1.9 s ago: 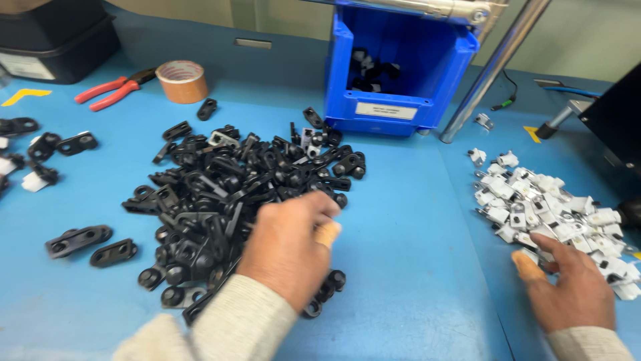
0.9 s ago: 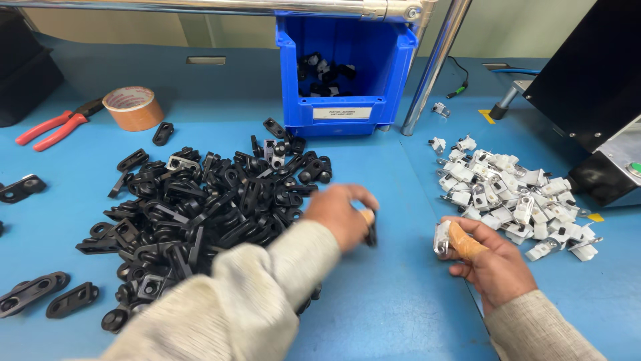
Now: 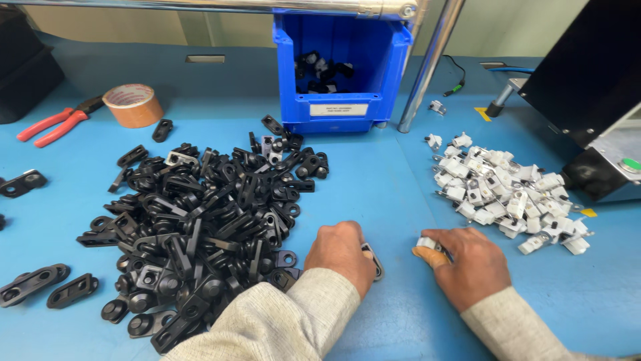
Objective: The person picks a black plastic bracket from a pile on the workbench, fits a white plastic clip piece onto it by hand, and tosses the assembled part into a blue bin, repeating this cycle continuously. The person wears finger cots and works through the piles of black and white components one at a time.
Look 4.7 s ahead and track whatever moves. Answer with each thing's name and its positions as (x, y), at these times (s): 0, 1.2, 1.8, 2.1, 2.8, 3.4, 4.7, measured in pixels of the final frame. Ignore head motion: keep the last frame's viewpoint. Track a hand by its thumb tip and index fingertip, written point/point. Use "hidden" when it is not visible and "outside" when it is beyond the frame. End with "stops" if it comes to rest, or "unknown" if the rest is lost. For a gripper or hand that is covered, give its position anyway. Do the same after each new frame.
black plastic bracket: (373, 263) hidden (388, 269) (377, 255) (384, 253) (384, 248) (381, 269)
white plastic clip with metal tab: (429, 245) (388, 255) (383, 247) (384, 243) (389, 231) (393, 237) (381, 266)
left hand: (367, 260)/(359, 253) (363, 257)/(367, 269) (372, 254)/(367, 259) (384, 266)/(369, 274) (375, 251)/(370, 252) (387, 261)/(385, 234) (385, 281)/(382, 245)
right hand: (415, 251)/(425, 229) (398, 271)/(390, 245) (385, 260)/(381, 234) (392, 253)/(380, 234) (390, 241)/(385, 220) (397, 246)/(394, 231) (393, 260)/(390, 264)

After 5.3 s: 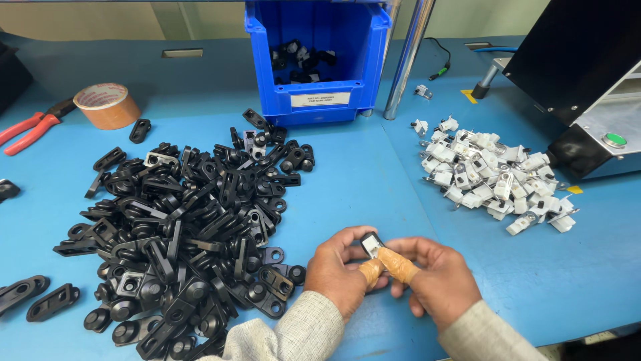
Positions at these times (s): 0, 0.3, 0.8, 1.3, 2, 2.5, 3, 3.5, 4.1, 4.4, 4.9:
black plastic bracket: (372, 246) (373, 250) (373, 247) (386, 243) (381, 261) (381, 238) (379, 235) (380, 232) (383, 232) (388, 241) (391, 243)
white plastic clip with metal tab: (372, 246) (373, 249) (375, 247) (389, 243) (387, 264) (382, 240) (381, 237) (380, 234) (383, 233) (391, 244) (395, 246)
left hand: (380, 264)/(375, 234) (378, 261)/(373, 240) (383, 261)/(370, 243) (390, 247)/(387, 242) (400, 276)/(378, 259) (379, 245)/(378, 248) (384, 243)/(380, 244) (383, 239)/(380, 244) (381, 243)/(382, 243) (394, 251)/(391, 248) (400, 253)/(391, 252)
right hand: (390, 260)/(387, 254) (404, 267)/(388, 250) (404, 261)/(391, 249) (417, 226)/(399, 236) (400, 247)/(398, 249) (419, 229)/(405, 245) (398, 246)/(389, 237) (397, 244)/(389, 237) (405, 243)/(398, 236) (411, 242)/(402, 237) (406, 230)/(397, 232)

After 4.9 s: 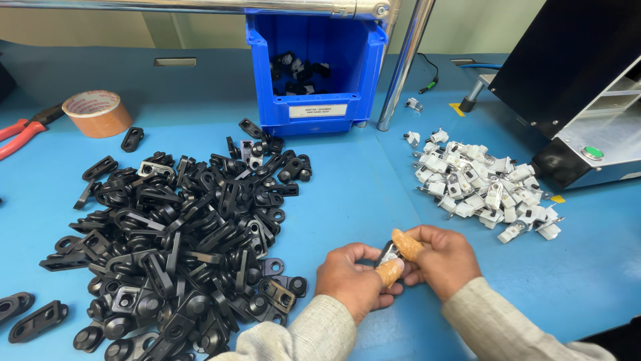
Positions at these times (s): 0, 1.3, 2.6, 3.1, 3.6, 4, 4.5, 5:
black plastic bracket: (388, 253) (373, 238) (387, 242) (371, 253) (312, 76) hidden hidden hidden
white plastic clip with metal tab: (391, 256) (373, 237) (387, 243) (381, 254) (304, 82) hidden hidden hidden
black plastic bracket: hidden hidden hidden hidden hidden (302, 165) (365, 228) (361, 246)
left hand: (397, 262)/(388, 261) (373, 241)/(373, 250) (381, 243)/(379, 247) (375, 263)/(370, 248) (355, 277)/(345, 262) (304, 179)/(291, 159) (365, 235)/(362, 221) (361, 251)/(346, 222)
right hand: (401, 239)/(392, 241) (398, 282)/(386, 258) (403, 278)/(398, 244) (400, 255)/(390, 242) (363, 125)/(367, 102) (385, 278)/(378, 257) (479, 224)/(480, 208) (415, 180)/(415, 165)

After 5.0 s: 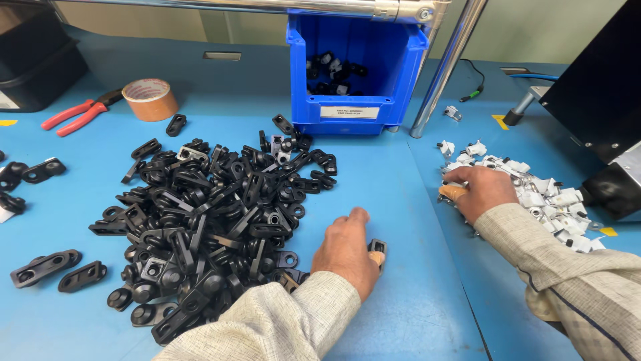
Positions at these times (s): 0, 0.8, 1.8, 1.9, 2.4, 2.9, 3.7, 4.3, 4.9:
black plastic bracket: (378, 253) (377, 263) (399, 267) (398, 268) hidden hidden (390, 259) (385, 250) (381, 252)
white plastic clip with metal tab: (454, 187) (423, 212) (408, 249) (406, 250) (395, 251) (388, 251) (389, 241) (392, 239) (383, 248)
left hand: (377, 258)/(365, 226) (376, 258)/(358, 250) (388, 258)/(378, 257) (385, 258)/(373, 259) (375, 253)/(376, 265) (377, 244)/(373, 254) (376, 248)/(375, 252) (391, 253)/(384, 237) (385, 264)/(378, 238)
right hand: (445, 192)/(447, 177) (416, 223)/(423, 196) (407, 261)/(411, 238) (409, 264)/(411, 235) (402, 267)/(399, 241) (396, 261)/(387, 236) (396, 247)/(389, 231) (397, 249)/(394, 228) (403, 251)/(393, 246)

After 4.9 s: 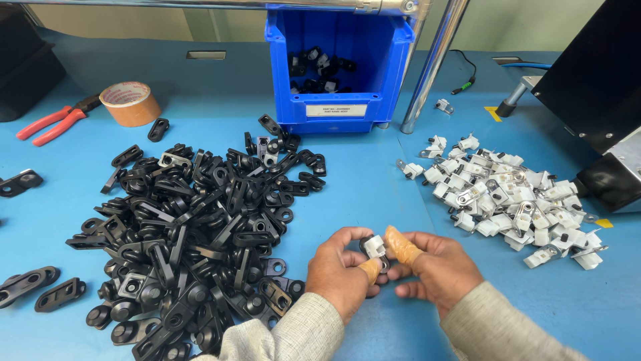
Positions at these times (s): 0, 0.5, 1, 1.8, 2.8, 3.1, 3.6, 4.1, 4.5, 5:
black plastic bracket: (374, 253) (378, 264) (380, 259) (380, 257) (392, 259) (391, 242) (383, 249) (394, 256) (399, 262) (393, 255)
white plastic clip with metal tab: (376, 249) (376, 260) (381, 260) (378, 255) (394, 260) (390, 247) (383, 250) (397, 261) (402, 265) (395, 256)
left hand: (378, 264)/(370, 238) (379, 277)/(380, 244) (381, 273)/(380, 245) (375, 271)/(373, 245) (392, 271)/(387, 259) (386, 255)/(391, 259) (386, 261)/(382, 259) (404, 273)/(392, 268) (407, 278)/(397, 272) (401, 266)/(389, 267)
right hand: (396, 250)/(386, 245) (391, 263)/(391, 263) (409, 274)/(400, 255) (407, 262)/(394, 264) (419, 250)/(405, 237) (410, 251)/(401, 260) (410, 265)/(392, 257) (420, 251)/(412, 248) (417, 244)/(413, 249) (413, 233)/(400, 237)

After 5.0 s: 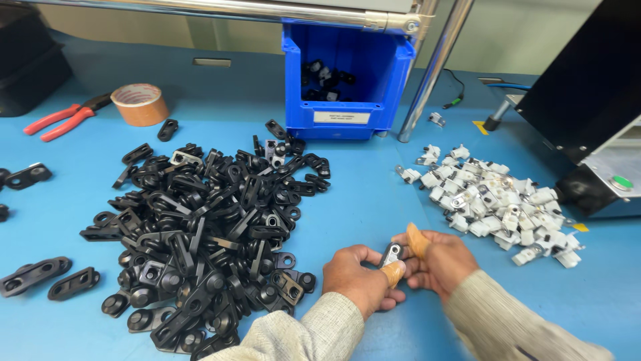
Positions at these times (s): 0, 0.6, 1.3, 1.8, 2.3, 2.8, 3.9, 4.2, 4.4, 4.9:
black plastic bracket: (391, 256) (387, 261) (382, 269) hidden hidden hidden hidden hidden hidden hidden
white plastic clip with metal tab: (408, 174) (408, 174) (408, 174) (407, 174) (386, 212) (385, 212) (385, 239) (390, 232) stops
black plastic bracket: hidden hidden hidden hidden hidden (340, 197) (352, 246) (353, 245) (361, 244) (376, 244)
black plastic bracket: hidden hidden hidden hidden hidden (346, 226) (373, 279) stops
left hand: (400, 265)/(388, 266) (391, 263)/(383, 264) (376, 280)/(365, 253) (332, 266)/(328, 251) (297, 197)/(300, 186) (341, 199)/(335, 190) (347, 241)/(337, 229) (345, 240)/(337, 234) (350, 241)/(339, 232) (367, 239)/(353, 229)
right hand: (409, 236)/(396, 240) (403, 260)/(392, 241) (396, 251)/(388, 250) (406, 180)/(410, 154) (401, 219)/(395, 198) (382, 220)/(376, 201) (387, 235)/(390, 226) (383, 243)/(388, 215) (391, 246)/(400, 219) (391, 242)/(397, 227)

